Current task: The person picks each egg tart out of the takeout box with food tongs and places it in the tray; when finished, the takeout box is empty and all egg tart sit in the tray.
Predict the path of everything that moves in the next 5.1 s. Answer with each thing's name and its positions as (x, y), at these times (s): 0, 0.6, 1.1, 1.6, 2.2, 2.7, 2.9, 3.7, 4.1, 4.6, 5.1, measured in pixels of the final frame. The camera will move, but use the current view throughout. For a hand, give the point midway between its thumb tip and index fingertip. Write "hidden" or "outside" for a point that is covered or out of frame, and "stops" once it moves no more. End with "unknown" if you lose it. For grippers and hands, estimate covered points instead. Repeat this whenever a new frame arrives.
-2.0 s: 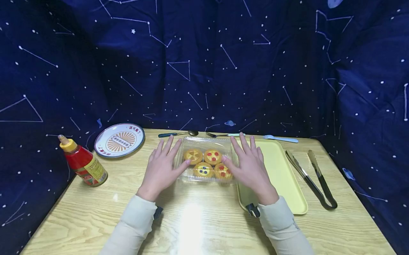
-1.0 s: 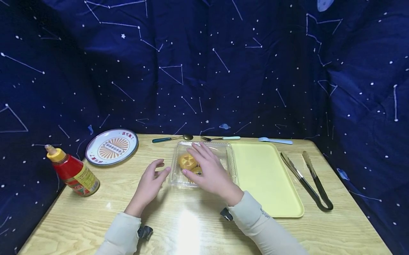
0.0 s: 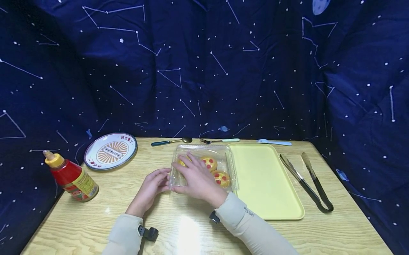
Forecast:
left hand: (173, 171) (175, 175) (175, 179) stops
right hand: (176, 176) (177, 177) (177, 177) (176, 175) (183, 170) (195, 170) (198, 172) (219, 175) (221, 174) (222, 172) (226, 162)

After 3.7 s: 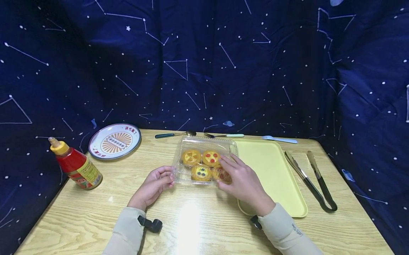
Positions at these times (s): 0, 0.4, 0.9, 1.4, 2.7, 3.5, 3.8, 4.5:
clear plastic hinged takeout box: (206, 161) (206, 161) (207, 160) (207, 159) (208, 150) (208, 146) stops
right hand: (223, 170) (224, 169) (226, 166) (231, 157) (248, 114) (244, 122) (242, 129) (242, 130)

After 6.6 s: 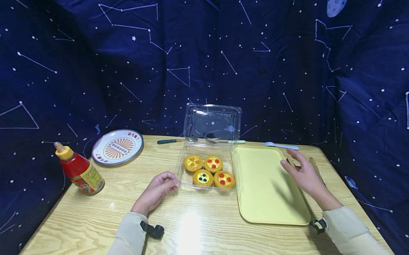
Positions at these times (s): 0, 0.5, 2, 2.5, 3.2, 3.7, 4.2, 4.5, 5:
metal food tongs with black handle: (315, 187) (315, 187) (317, 185) (302, 171) (276, 165) (256, 163) (237, 163) (232, 166) (225, 168)
right hand: (288, 154) (305, 161) (316, 176) (303, 167) (276, 161) (254, 159) (235, 161) (228, 163) (220, 166)

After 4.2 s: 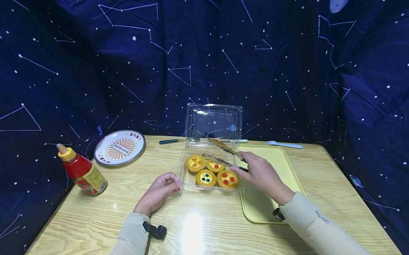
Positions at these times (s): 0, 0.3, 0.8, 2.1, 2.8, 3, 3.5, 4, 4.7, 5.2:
metal food tongs with black handle: (240, 163) (235, 165) (227, 167) (225, 163) (245, 159) (253, 159) (272, 157) (283, 157) (277, 162) (275, 164)
egg tart with yellow fruit topping: (196, 164) (196, 164) (196, 164) (196, 159) (212, 153) (220, 150) (238, 146) (251, 143) (248, 154) (248, 155)
right hand: (238, 160) (231, 163) (223, 166) (222, 165) (240, 160) (248, 159) (266, 155) (277, 153) (274, 163) (272, 165)

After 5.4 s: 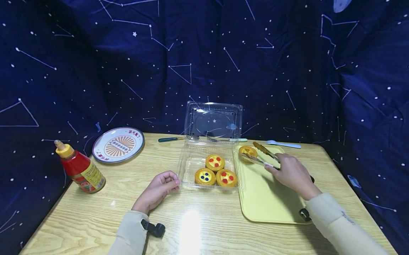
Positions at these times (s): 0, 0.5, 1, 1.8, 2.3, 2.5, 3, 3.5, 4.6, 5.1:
metal food tongs with black handle: (277, 162) (278, 158) (269, 160) (249, 167) (246, 168) (246, 168) (245, 167) (243, 167) (243, 164) (256, 159)
egg tart with red berry topping: (215, 163) (215, 163) (215, 163) (215, 163) (215, 163) (215, 163) (215, 163) (214, 162) (214, 156) (224, 149)
right hand: (274, 162) (273, 158) (265, 158) (246, 165) (242, 168) (243, 169) (241, 169) (239, 170) (239, 164) (251, 159)

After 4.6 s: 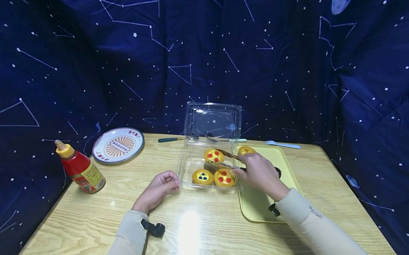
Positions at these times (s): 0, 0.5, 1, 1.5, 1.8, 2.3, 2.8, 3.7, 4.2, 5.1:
metal food tongs with black handle: (243, 164) (256, 159) (276, 153) (292, 157) (298, 162) (298, 167) (297, 165) (282, 161) (266, 164) (239, 172)
egg tart with red berry topping: (214, 157) (224, 149) (243, 140) (261, 142) (268, 146) (270, 153) stops
right hand: (239, 164) (251, 159) (270, 151) (287, 157) (293, 163) (294, 165) (293, 164) (276, 154) (259, 160) (231, 172)

